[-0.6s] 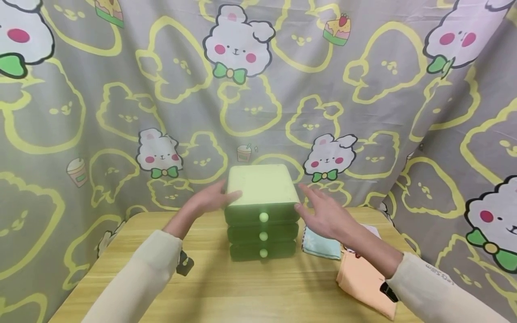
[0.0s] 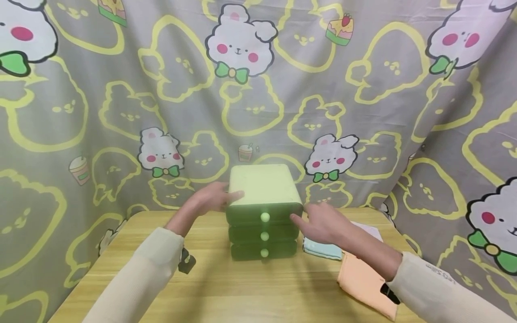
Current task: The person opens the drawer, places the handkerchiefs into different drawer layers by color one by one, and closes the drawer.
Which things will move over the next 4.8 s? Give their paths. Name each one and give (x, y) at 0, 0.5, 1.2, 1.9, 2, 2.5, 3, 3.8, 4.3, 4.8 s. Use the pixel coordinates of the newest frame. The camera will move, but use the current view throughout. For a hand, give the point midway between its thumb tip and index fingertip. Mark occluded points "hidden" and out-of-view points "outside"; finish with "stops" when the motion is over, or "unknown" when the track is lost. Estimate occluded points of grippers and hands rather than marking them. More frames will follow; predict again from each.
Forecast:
green drawer with round knob: (264, 214) (264, 214) (263, 213) (263, 213) (263, 213) (263, 213) (264, 215) (265, 224) (266, 230) (267, 235)
right hand: (300, 219) (283, 232) (264, 221) (261, 219) (261, 218) (262, 218) (261, 223) (263, 237) (264, 248) (266, 261)

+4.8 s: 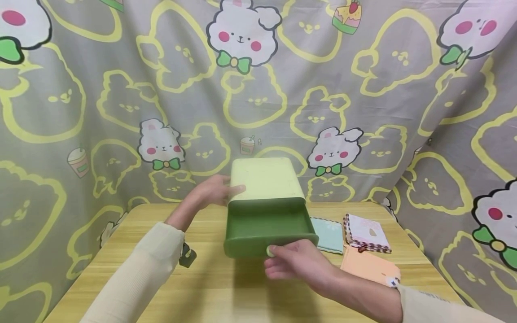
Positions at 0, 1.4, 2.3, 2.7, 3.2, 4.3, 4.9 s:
right hand: (268, 257) (274, 273) (304, 224) (320, 211) (336, 211) (369, 248) (370, 256)

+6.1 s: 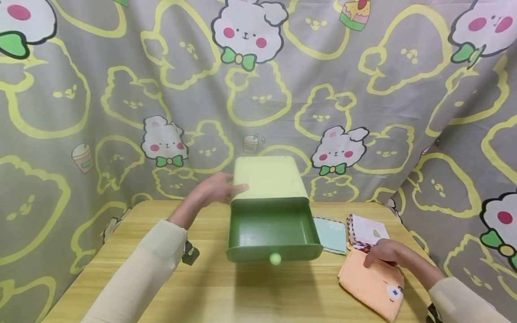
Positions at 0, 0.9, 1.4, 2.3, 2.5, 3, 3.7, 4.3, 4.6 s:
orange bear handkerchief: (372, 284) (370, 280) (365, 266) (355, 229) (353, 220) (346, 198) (325, 194) (299, 198) (288, 200)
right hand: (371, 264) (369, 264) (363, 249) (357, 211) (356, 202) (350, 180) (330, 171) (304, 177) (300, 181)

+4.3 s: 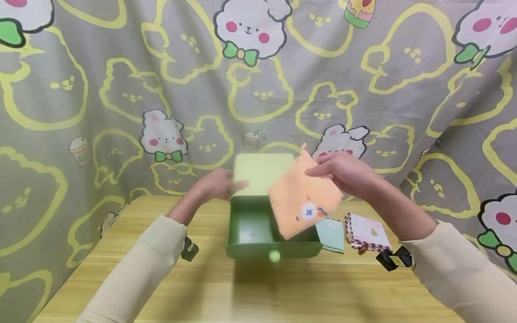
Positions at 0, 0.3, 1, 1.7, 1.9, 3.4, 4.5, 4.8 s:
orange bear handkerchief: (304, 196) (293, 198) (278, 211) (280, 228) (279, 229) (271, 222) stops
right hand: (306, 175) (302, 179) (297, 195) (292, 223) (292, 227) (295, 216) (285, 205) (285, 207)

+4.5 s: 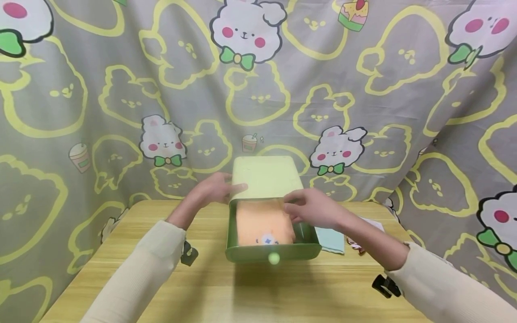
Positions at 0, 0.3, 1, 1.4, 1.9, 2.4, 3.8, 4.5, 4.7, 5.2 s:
green drawer with round knob: (271, 249) (271, 249) (271, 249) (271, 248) (271, 247) (269, 235) (267, 209) stops
right hand: (283, 206) (282, 208) (269, 261) (271, 274) (271, 260) (269, 247) (266, 213) (267, 210) (266, 214) (272, 233)

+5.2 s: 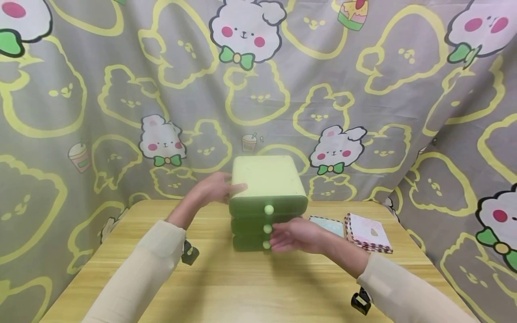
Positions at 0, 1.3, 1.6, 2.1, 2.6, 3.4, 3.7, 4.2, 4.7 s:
right hand: (272, 232) (266, 232) (266, 232) (267, 236) (267, 236) (265, 237) (265, 238) (267, 237) (267, 250)

